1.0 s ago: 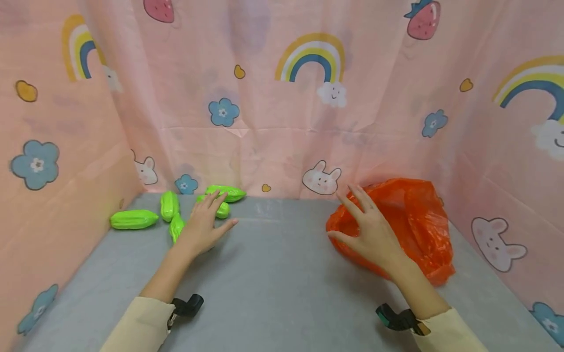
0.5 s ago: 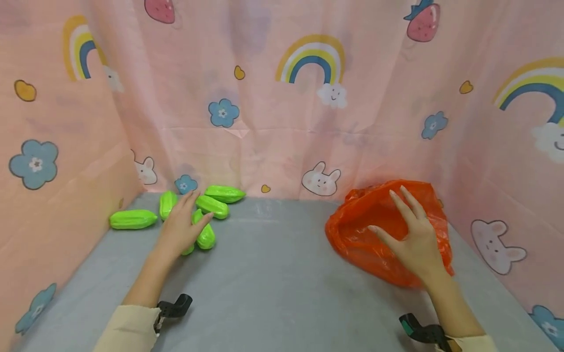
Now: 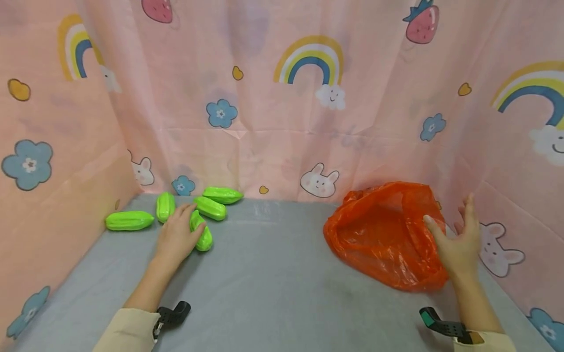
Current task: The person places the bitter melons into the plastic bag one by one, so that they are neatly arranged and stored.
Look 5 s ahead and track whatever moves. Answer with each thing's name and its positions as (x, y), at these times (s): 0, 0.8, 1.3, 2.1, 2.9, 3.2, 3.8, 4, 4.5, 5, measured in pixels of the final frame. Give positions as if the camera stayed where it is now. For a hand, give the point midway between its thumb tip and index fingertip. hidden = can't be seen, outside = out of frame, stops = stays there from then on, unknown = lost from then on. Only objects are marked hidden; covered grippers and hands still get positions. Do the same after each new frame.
orange plastic bag: (389, 235) (390, 235) (381, 236) (356, 235) stops
green bitter melon: (201, 233) (204, 234) (203, 238) (206, 232) (213, 234) (215, 234) (235, 228) (241, 225) (269, 215) (297, 209)
left hand: (209, 213) (212, 218) (217, 221) (223, 223) (224, 228) (228, 225) (244, 221) (250, 218) (276, 209) (304, 205)
right hand: (452, 205) (452, 230) (436, 229) (408, 229) (400, 229) stops

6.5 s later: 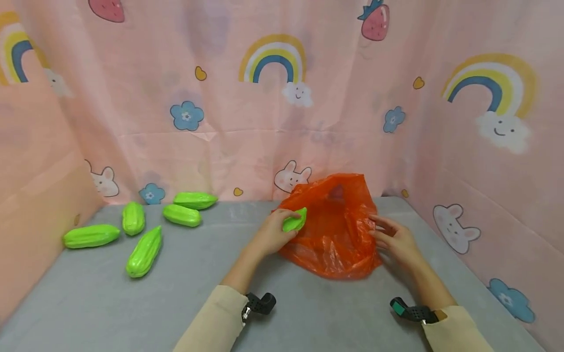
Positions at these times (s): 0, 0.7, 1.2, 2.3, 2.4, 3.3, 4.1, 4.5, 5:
left hand: (308, 224) (309, 224) (309, 222) (308, 227) (309, 226) (309, 228) (298, 218) (265, 219) (236, 222)

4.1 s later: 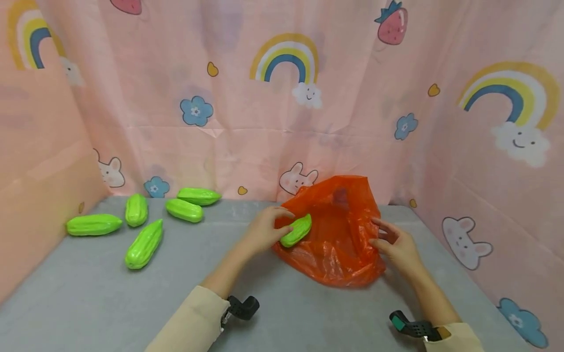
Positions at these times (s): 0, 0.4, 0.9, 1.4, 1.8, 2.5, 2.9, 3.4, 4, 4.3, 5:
green bitter melon: (144, 244) (144, 244) (144, 244) (144, 244) (144, 244) (144, 244) (146, 245) (147, 244) (152, 246) (153, 247) (162, 238)
left hand: (301, 221) (267, 219) (238, 221) (195, 217) (172, 214) (164, 222) (160, 225) (160, 227) (169, 231) (172, 235) (178, 225)

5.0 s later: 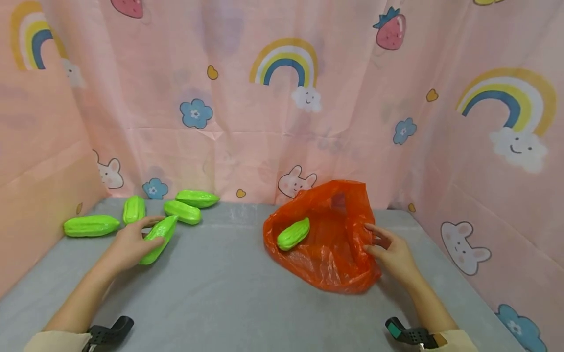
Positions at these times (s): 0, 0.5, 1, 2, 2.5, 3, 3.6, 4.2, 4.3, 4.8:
green bitter melon: (159, 240) (175, 226) (191, 219) (227, 206) (251, 204) (279, 206) (302, 208) (306, 220) (310, 223) (314, 230)
left hand: (176, 226) (188, 210) (208, 214) (240, 204) (263, 202) (291, 201) (314, 206) (318, 218) (321, 220) (326, 228)

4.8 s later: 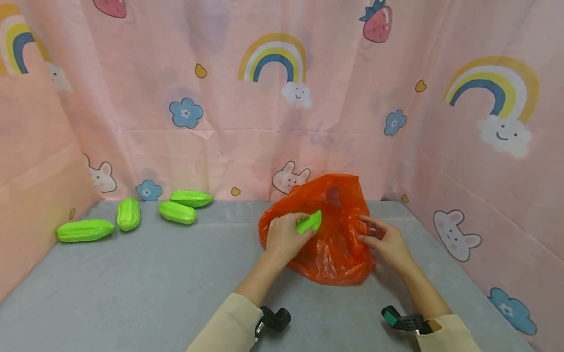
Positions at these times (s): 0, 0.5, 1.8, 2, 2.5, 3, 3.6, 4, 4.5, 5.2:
green bitter melon: (308, 225) (303, 229) (308, 235) stops
left hand: (320, 222) (317, 227) (321, 236) (321, 235) (318, 237) (315, 234) (316, 234) (314, 226) (294, 214) (233, 200)

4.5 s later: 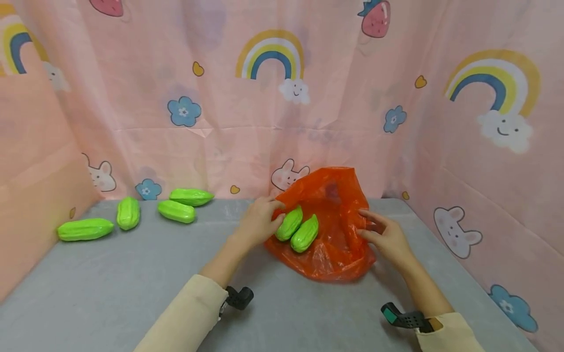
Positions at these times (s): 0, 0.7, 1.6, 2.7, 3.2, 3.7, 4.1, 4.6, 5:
green bitter melon: (177, 211) (177, 211) (179, 211) (195, 217) (200, 223) (196, 223) (198, 220) (205, 227) (206, 226)
left hand: (293, 212) (231, 198) (199, 197) (207, 207) (215, 208) (211, 213) (214, 216) (219, 216) (220, 214)

